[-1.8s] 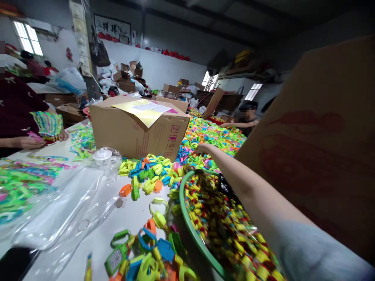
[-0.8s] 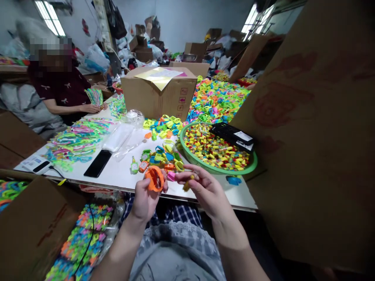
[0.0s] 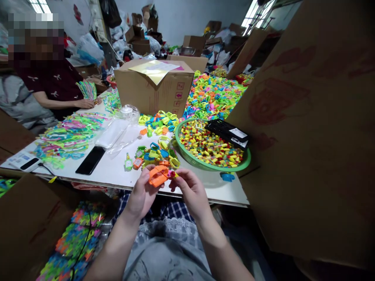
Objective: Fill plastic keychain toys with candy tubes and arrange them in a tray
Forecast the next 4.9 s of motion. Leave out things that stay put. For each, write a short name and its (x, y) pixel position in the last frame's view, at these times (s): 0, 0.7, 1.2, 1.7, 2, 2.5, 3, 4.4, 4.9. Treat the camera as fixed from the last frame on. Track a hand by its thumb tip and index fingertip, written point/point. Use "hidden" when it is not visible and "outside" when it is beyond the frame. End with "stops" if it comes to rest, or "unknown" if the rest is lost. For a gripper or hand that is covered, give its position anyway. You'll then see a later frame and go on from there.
orange plastic watch-shaped toy: (158, 176) (157, 185) (161, 190) (160, 197) (161, 198) (163, 192) (170, 196) hidden hidden
yellow candy tube with red tip: (175, 175) (180, 179) (175, 189) (173, 194) (174, 194) (186, 192) (190, 189) hidden hidden
left hand: (152, 171)/(157, 167) (161, 182)/(163, 179) (171, 191)/(162, 174) (170, 196)/(164, 181) (168, 200)/(166, 187) (173, 194)/(169, 182) (177, 195)/(175, 192) (145, 137)/(145, 136) (182, 120)/(179, 118)
right hand: (177, 177)/(173, 174) (177, 183)/(180, 176) (178, 192)/(171, 186) (179, 196)/(170, 192) (180, 196)/(169, 192) (180, 197)/(180, 179) (188, 191)/(181, 188) (194, 139)/(193, 140) (195, 138)/(194, 140)

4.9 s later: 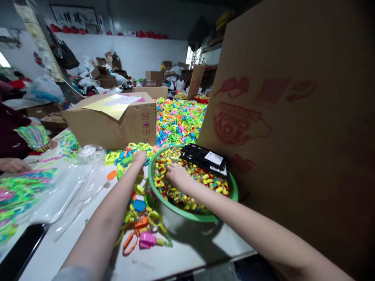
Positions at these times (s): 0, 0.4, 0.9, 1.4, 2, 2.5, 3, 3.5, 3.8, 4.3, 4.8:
blue plastic watch-shaped toy: hidden hidden (150, 171) outside outside outside outside outside outside outside outside
yellow candy tube with red tip: hidden hidden (179, 180) (147, 265) outside outside outside outside outside outside outside
right hand: (170, 178)/(170, 179) (181, 178)/(177, 179) (178, 183)/(179, 177) (150, 280)/(148, 251) outside outside outside outside outside outside outside

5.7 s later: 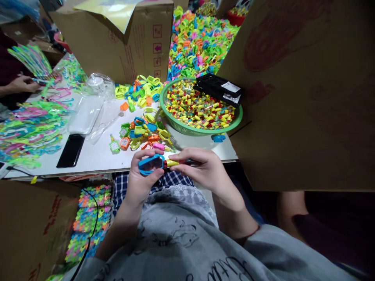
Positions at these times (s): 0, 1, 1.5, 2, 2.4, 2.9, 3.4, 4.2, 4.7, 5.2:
blue plastic watch-shaped toy: (151, 165) (150, 175) (153, 176) (158, 178) (160, 178) (146, 153) (146, 118) hidden hidden hidden
yellow candy tube with red tip: (175, 163) (178, 173) (184, 171) (192, 173) (195, 173) (166, 155) hidden hidden hidden hidden
left hand: (163, 169)/(151, 156) (169, 181)/(150, 170) (173, 181)/(154, 176) (174, 181)/(156, 182) (178, 182)/(159, 182) (157, 157)/(139, 141) (115, 155)/(115, 156) (113, 156)/(116, 154) (114, 162)/(117, 163) (112, 160)/(116, 164)
right hand: (171, 168)/(168, 160) (173, 181)/(168, 164) (179, 178)/(179, 167) (185, 181)/(187, 172) (190, 179)/(191, 171) (166, 156)/(164, 152) (152, 123)/(152, 124) (173, 84)/(172, 88) unknown

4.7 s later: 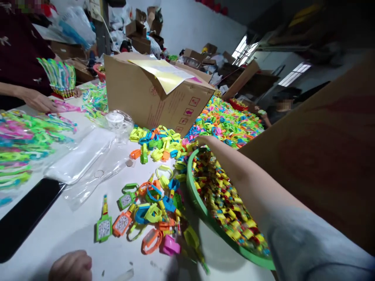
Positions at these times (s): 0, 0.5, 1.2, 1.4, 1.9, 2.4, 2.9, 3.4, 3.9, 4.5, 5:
left hand: (85, 264)/(90, 267) (84, 263)/(88, 275) outside unknown

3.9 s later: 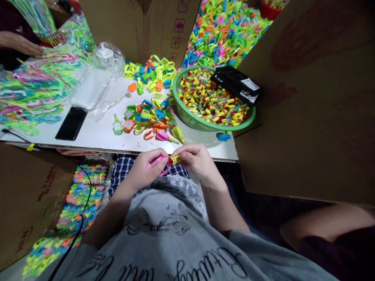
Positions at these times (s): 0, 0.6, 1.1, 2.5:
pink plastic watch-shaped toy: (161, 165) (164, 169) (168, 168) (160, 165)
yellow candy tube with red tip: (175, 159) (184, 159) (185, 156) (191, 151)
left hand: (168, 157)/(168, 164) (170, 164)/(175, 165) (173, 161)/(175, 164) (175, 157)/(176, 161)
right hand: (179, 153)/(171, 158) (179, 152)/(184, 149) (189, 152)/(191, 146) (197, 152)/(194, 144)

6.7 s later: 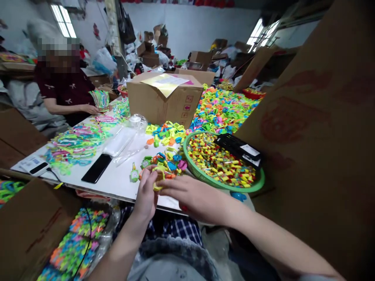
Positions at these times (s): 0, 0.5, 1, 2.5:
yellow-green plastic watch-shaped toy: (158, 178) (165, 202) (161, 206) (164, 214)
yellow candy tube with red tip: hidden (193, 196) (189, 201) (179, 213)
left hand: (158, 168)/(156, 166) (170, 197)/(165, 192) (172, 206)/(165, 201) (176, 215)/(169, 208)
right hand: (174, 198)/(162, 198) (183, 199)/(185, 195) (183, 203)/(184, 197) (181, 215)/(178, 210)

